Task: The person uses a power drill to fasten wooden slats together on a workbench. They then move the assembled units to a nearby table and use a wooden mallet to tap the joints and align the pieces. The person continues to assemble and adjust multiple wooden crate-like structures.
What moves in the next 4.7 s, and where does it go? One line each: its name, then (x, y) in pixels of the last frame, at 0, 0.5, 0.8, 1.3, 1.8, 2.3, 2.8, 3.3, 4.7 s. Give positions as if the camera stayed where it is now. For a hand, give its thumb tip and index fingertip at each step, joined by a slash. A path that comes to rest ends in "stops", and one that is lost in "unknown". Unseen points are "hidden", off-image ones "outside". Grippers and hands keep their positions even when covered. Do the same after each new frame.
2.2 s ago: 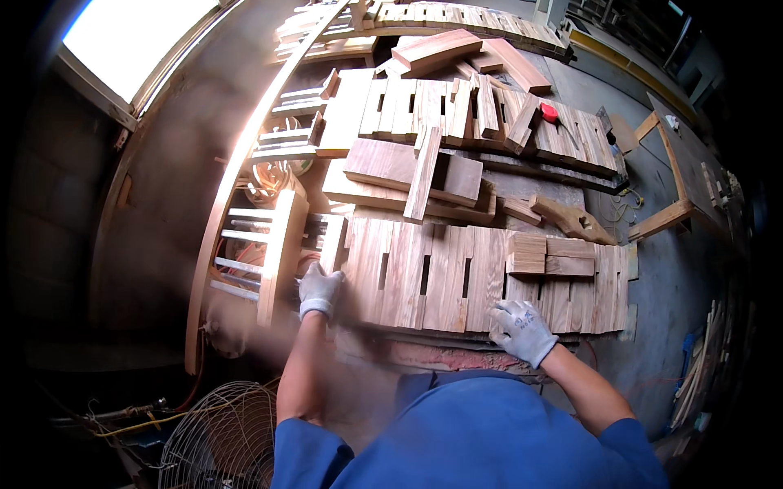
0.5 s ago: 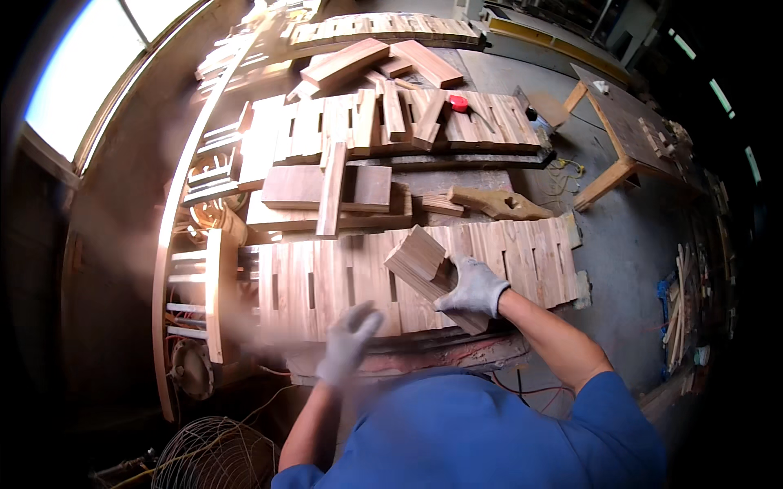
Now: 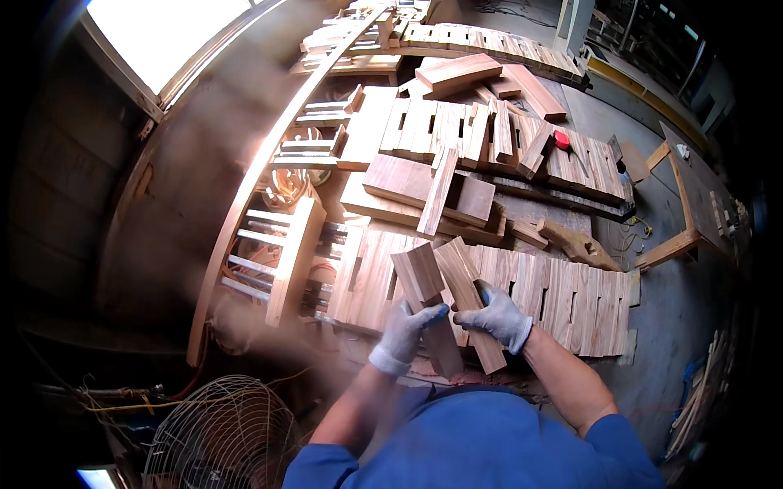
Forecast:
notched wooden block: (426, 303) (323, 274) (329, 255) (334, 253) (333, 267) stops
notched wooden block: (469, 301) (492, 326) (494, 330) (495, 329) (452, 319) (403, 293) (311, 252) (311, 254) (311, 290)
left hand: (436, 306)/(434, 290) (342, 285)/(336, 282) (339, 267)/(321, 259) (332, 257)/(330, 261) (406, 281)/(399, 266) (394, 327)/(380, 299) (320, 281)/(293, 261) (320, 281)/(298, 265) (299, 296)/(302, 302)
right hand: (456, 321)/(459, 293) (481, 344)/(483, 321) (485, 348)/(487, 326) (486, 346)/(488, 323) (477, 334)/(472, 312) (441, 322)/(432, 298) (483, 351)/(484, 326) stops

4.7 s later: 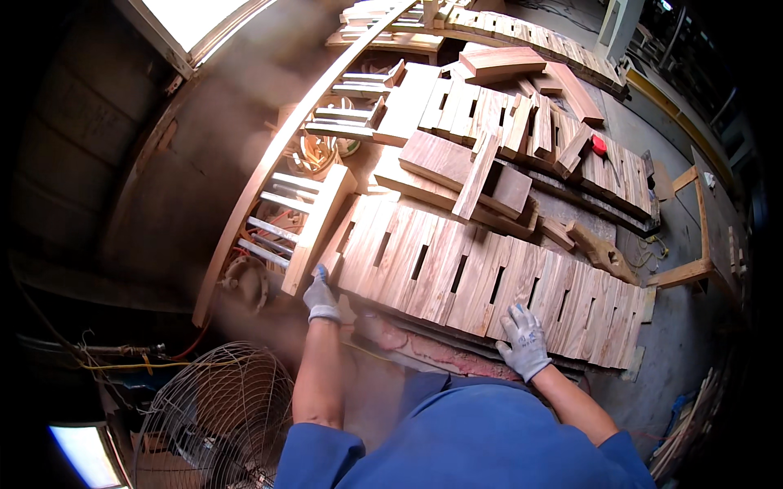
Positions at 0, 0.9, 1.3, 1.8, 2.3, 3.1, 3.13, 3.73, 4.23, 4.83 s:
notched wooden block: (334, 259) (341, 237) (346, 237) (348, 229) (350, 231) hidden hidden hidden hidden hidden
black clamp screw knob: hidden hidden hidden hidden hidden (634, 364) (634, 364) (618, 357) (619, 356) (618, 364)
left hand: (321, 264)/(322, 270) (327, 270)/(330, 283) (338, 273)/(325, 269) (344, 258)/(342, 251) (400, 265)/(395, 245) (468, 292)/(458, 265) (467, 291)/(455, 266) (553, 338)/(536, 313) (568, 309)/(545, 290) (568, 306)/(542, 290)
right hand: (501, 346)/(505, 320) (499, 346)/(505, 320) (499, 347)/(505, 321) (498, 346)/(504, 321) (490, 344)/(496, 321) (574, 408)/(577, 406) (585, 407)/(589, 402) (621, 349)/(620, 345) (618, 344)/(613, 356) (612, 365)/(607, 358)

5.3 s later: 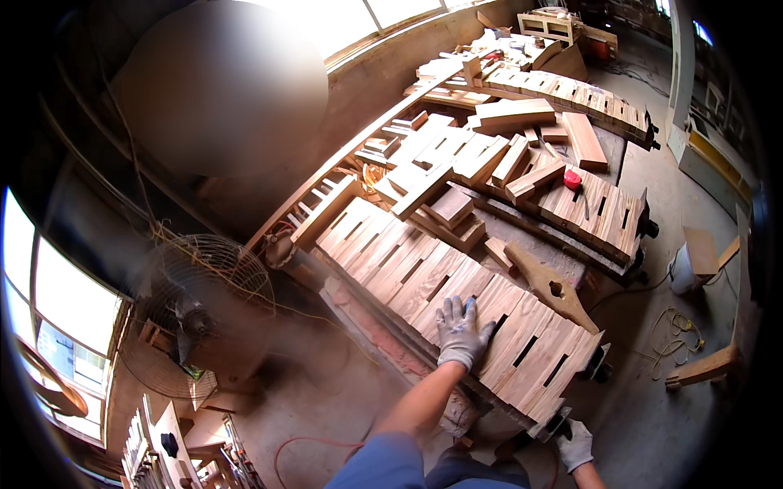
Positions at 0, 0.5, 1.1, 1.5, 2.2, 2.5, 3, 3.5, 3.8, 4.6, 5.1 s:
right hand: (560, 437)/(567, 421) (559, 435)/(570, 421) (560, 436)/(562, 431) (546, 431)/(557, 420) (552, 431)/(556, 419) (599, 376)/(608, 361) (589, 381)/(592, 370) (604, 370)/(610, 359) (600, 360)/(596, 371) (599, 377)/(596, 377) (603, 380)/(606, 364)

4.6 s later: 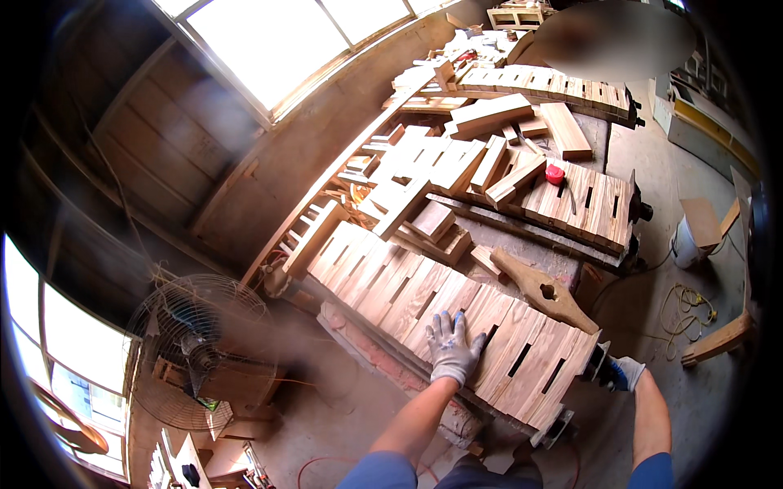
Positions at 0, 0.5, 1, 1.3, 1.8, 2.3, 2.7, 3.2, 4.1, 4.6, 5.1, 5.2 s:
wooden two-handled wrench with center hole: (547, 291) (547, 291) (547, 291) (547, 291) (547, 291) (547, 291) (547, 291) (547, 291) (547, 291) (584, 290) (621, 380) (616, 376)
right hand: (602, 371)/(599, 372) (607, 374)/(607, 357) (600, 373)/(602, 364) (603, 359)/(600, 362) (588, 386)/(586, 381) (607, 354)/(599, 358) (599, 351)/(591, 351) (588, 370)/(581, 366) (576, 324)/(581, 318) (609, 327)/(617, 313) (591, 421)/(606, 417) (588, 420)/(604, 414)

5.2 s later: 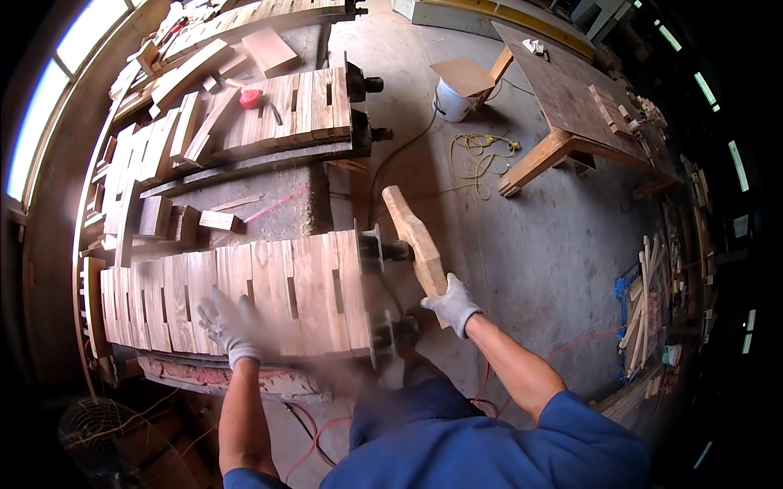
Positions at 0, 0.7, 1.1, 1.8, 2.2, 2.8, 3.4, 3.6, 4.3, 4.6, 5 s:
wooden two-handled wrench with center hole: (420, 251) (409, 253) (400, 257) (405, 241) (400, 235) (391, 220) (400, 230) (405, 235) (442, 316) (429, 322) (424, 326)
right hand: (426, 301)/(442, 285) (406, 296)/(423, 285) (407, 318)/(425, 279) (404, 301)/(398, 286) (398, 183)/(395, 176) (398, 153)/(401, 144) (387, 164)/(402, 160) (391, 185)/(401, 180) (438, 287)/(451, 272) (409, 269)/(420, 258) (421, 255)/(427, 262)

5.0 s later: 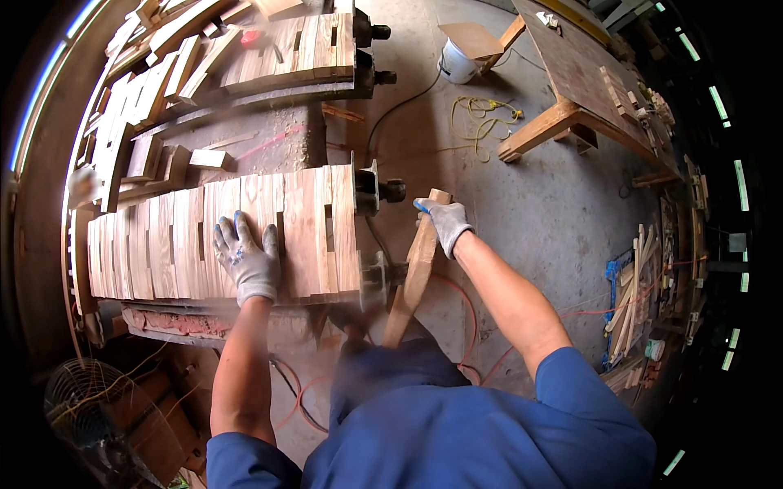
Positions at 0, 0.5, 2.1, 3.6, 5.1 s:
left hand: (269, 231)/(237, 215) (268, 231)/(236, 214) (429, 360)/(443, 342) (378, 386)/(375, 367) (232, 379)/(225, 362)
right hand: (416, 201)/(422, 209) (412, 201)/(419, 211) (385, 201)/(391, 216) (465, 286)/(469, 288) (251, 292)/(230, 249)

